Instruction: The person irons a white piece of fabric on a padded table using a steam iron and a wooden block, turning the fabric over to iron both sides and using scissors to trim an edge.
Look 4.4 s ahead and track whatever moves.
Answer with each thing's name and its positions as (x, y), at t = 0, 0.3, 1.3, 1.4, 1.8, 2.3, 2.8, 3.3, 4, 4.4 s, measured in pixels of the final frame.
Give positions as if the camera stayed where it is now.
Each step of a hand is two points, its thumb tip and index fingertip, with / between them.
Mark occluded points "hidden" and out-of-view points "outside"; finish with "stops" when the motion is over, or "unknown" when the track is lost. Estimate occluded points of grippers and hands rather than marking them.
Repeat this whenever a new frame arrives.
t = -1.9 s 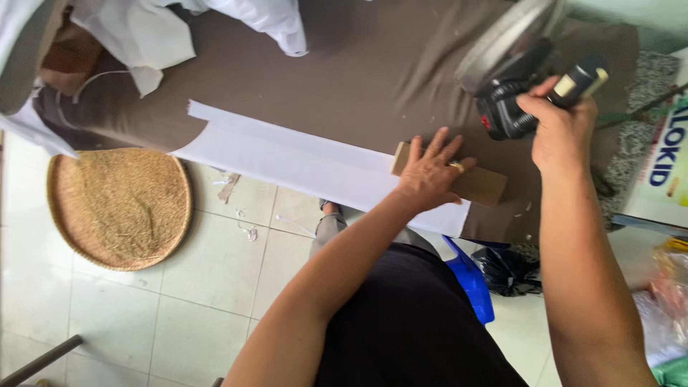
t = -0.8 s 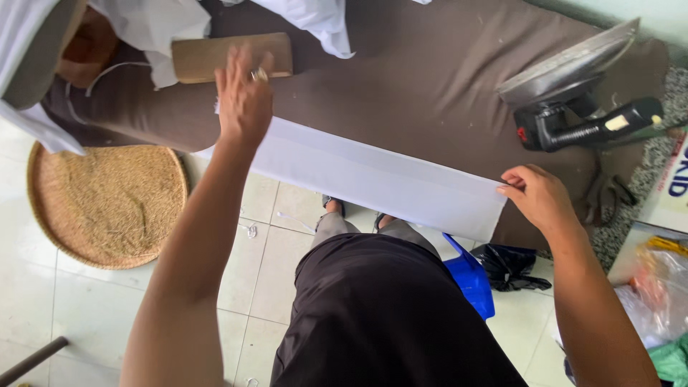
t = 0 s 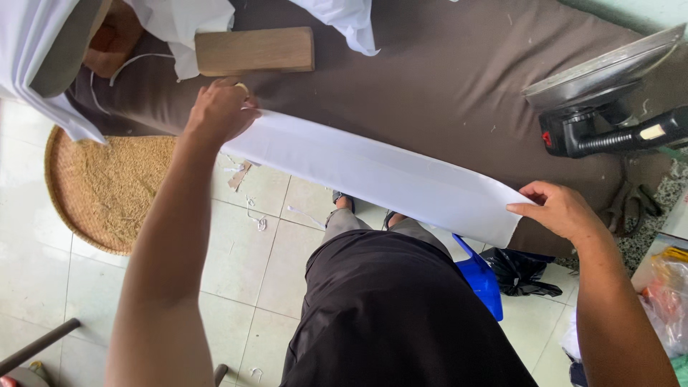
long white fabric piece: (371, 172) (365, 155) (371, 155) (372, 158) (379, 166) (381, 171) stops
left hand: (260, 115)/(253, 111) (242, 89)/(224, 84) (428, 170)/(457, 151) (427, 181)/(455, 157) (449, 205)/(450, 173) (452, 215)/(449, 181) (469, 217)/(472, 185) (472, 215)/(469, 183) (479, 224)/(486, 190) (484, 222)/(491, 187)
right hand: (511, 206)/(520, 203) (515, 186)/(526, 190) (511, 187)/(512, 188) (515, 190)/(512, 193) (514, 198)/(506, 197) (509, 199)/(503, 198) (506, 213)/(507, 196) (497, 225)/(510, 198) (499, 230)/(509, 196) (581, 177)/(611, 157)

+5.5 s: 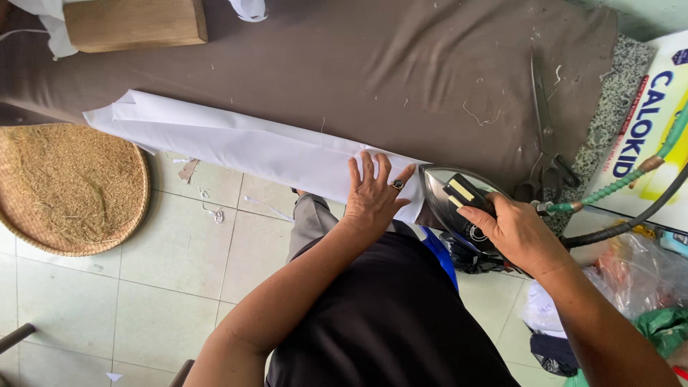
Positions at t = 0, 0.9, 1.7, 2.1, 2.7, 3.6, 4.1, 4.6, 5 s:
steam iron with black handle: (471, 211) (402, 163) (403, 158) (439, 171) (462, 171) (464, 62) stops
wooden block: (135, 24) (135, 24) (135, 24) (135, 24) (135, 24) (135, 24) (255, 108) (426, 168) (401, 161)
left hand: (408, 200)/(412, 163) (348, 175)/(332, 144) (326, 163)/(330, 142) (349, 161)/(335, 145) (354, 186)/(350, 151) (353, 186)/(347, 147) (352, 188)/(350, 156) (351, 187)/(348, 151) (317, 169)/(314, 156)
right hand: (466, 212)/(489, 217) (379, 176)/(413, 168) (380, 157)/(414, 161) (423, 162)/(460, 172) (455, 147)/(470, 171) (267, 95)/(270, 73) (257, 135)/(243, 104) (411, 187)/(409, 162) (388, 187)/(389, 156)

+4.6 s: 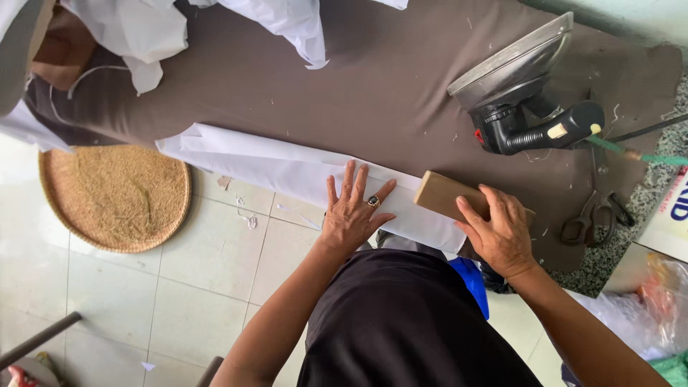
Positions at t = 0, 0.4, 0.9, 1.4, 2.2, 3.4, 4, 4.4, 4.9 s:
steam iron with black handle: (518, 97) (518, 97) (518, 97) (518, 97) (518, 97) (518, 97) (518, 97) (518, 97) (477, 96)
wooden block: (473, 204) (450, 198) (438, 196) (438, 196) (438, 196) (471, 205) (481, 206) stops
long white fabric piece: (317, 177) (308, 178) (303, 174) (293, 166) (277, 163) (302, 175) (302, 175) (308, 176) (309, 180)
left hand: (395, 217)/(394, 182) (363, 198)/(362, 187) (241, 138)/(244, 148) (207, 113)/(199, 116) (186, 118)/(192, 114) (282, 134)/(211, 109) (283, 131)/(214, 107) (281, 132)/(212, 108) (278, 130)/(208, 109)
right hand: (456, 221)/(457, 198) (436, 223)/(438, 193) (312, 199)/(315, 166) (245, 177)/(246, 142) (217, 151)/(212, 121) (419, 208)/(441, 171) (321, 230)/(325, 195) (387, 205)/(393, 192) (469, 109)/(481, 110)

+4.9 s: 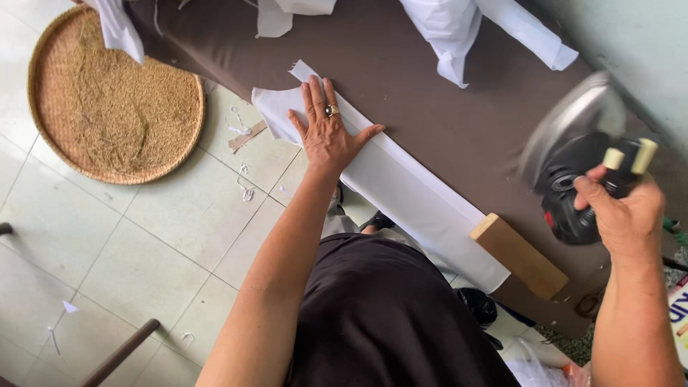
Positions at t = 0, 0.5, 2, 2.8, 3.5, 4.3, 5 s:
steam iron with black handle: (581, 167) (434, 172) (346, 92) (443, 169) (459, 201) (444, 191) (362, 118)
long white fabric piece: (392, 183) (384, 187) (378, 180) (380, 181) (383, 181) (382, 180) (381, 188)
left hand: (383, 126)/(324, 79) (378, 128)/(325, 79) (303, 102)/(287, 56) (354, 104)/(315, 66) (354, 105)/(316, 67) (351, 106)/(316, 68) (298, 101)/(281, 48)
right hand: (581, 177)/(590, 181) (409, 164)/(444, 163) (298, 73)/(345, 73) (419, 160)/(461, 163) (441, 207)/(485, 199) (421, 189)/(463, 187) (324, 98)/(367, 103)

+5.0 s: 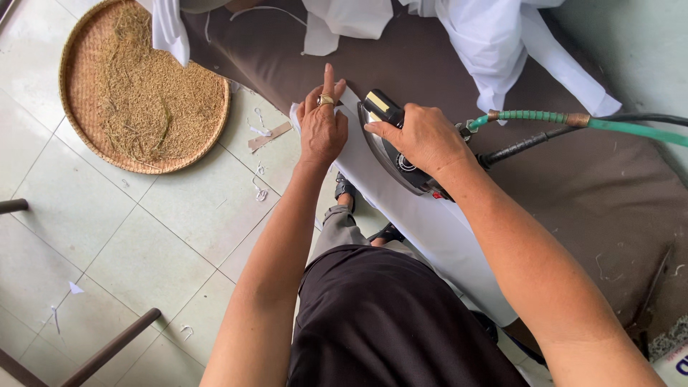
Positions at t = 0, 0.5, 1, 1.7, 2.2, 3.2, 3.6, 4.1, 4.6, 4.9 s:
steam iron with black handle: (400, 145) (374, 118) (478, 223) (601, 225) (596, 220) stops
wooden block: (535, 299) (535, 299) (535, 299) (535, 299) (538, 299) (416, 166) (367, 114) (344, 93) (447, 109) (452, 113)
long white fabric piece: (409, 213) (405, 207) (406, 200) (413, 206) (417, 204) (413, 208) (407, 201) (404, 196) (403, 195) (458, 233)
left hand: (336, 120)/(327, 69) (329, 110)/(305, 67) (380, 118)/(353, 87) (383, 133)/(356, 97) (387, 140)/(357, 96) (342, 124)/(345, 83) (320, 113)/(320, 63) (308, 97)/(306, 57) (358, 124)/(360, 109) (370, 175)/(369, 168)
right hand: (368, 125)/(407, 131) (335, 99)/(376, 103) (454, 219)/(485, 221) (605, 251)/(608, 249) (526, 316)/(547, 292) (405, 182)/(417, 156) (358, 135)/(370, 104) (337, 117)/(348, 84) (422, 128)/(441, 97) (417, 194)/(402, 195)

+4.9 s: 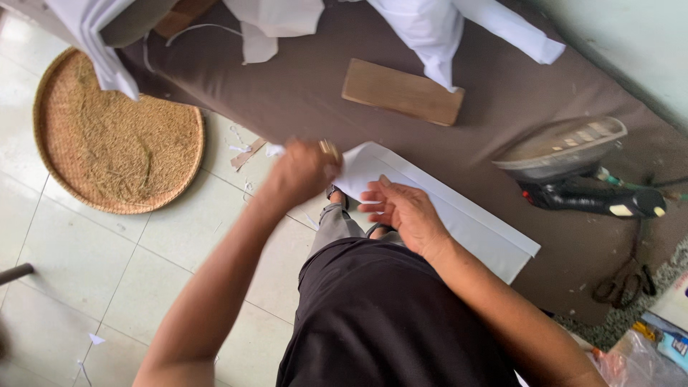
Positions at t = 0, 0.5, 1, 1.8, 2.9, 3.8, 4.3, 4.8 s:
steam iron with black handle: (566, 169) (566, 169) (566, 169) (566, 169) (566, 169) (475, 205) (373, 167) (325, 134)
long white fabric piece: (435, 210) (512, 312) (539, 282) (384, 213) (401, 196) (392, 198) (400, 212) (394, 203)
left hand: (338, 172)/(336, 164) (548, 296)/(482, 276) (406, 243)/(388, 238) (248, 131)/(234, 148) (352, 147)/(322, 110) (360, 166)/(331, 133) (315, 141)/(280, 116) (299, 140)/(271, 116)
right hand: (381, 181)/(369, 185) (538, 329)/(548, 337) unknown

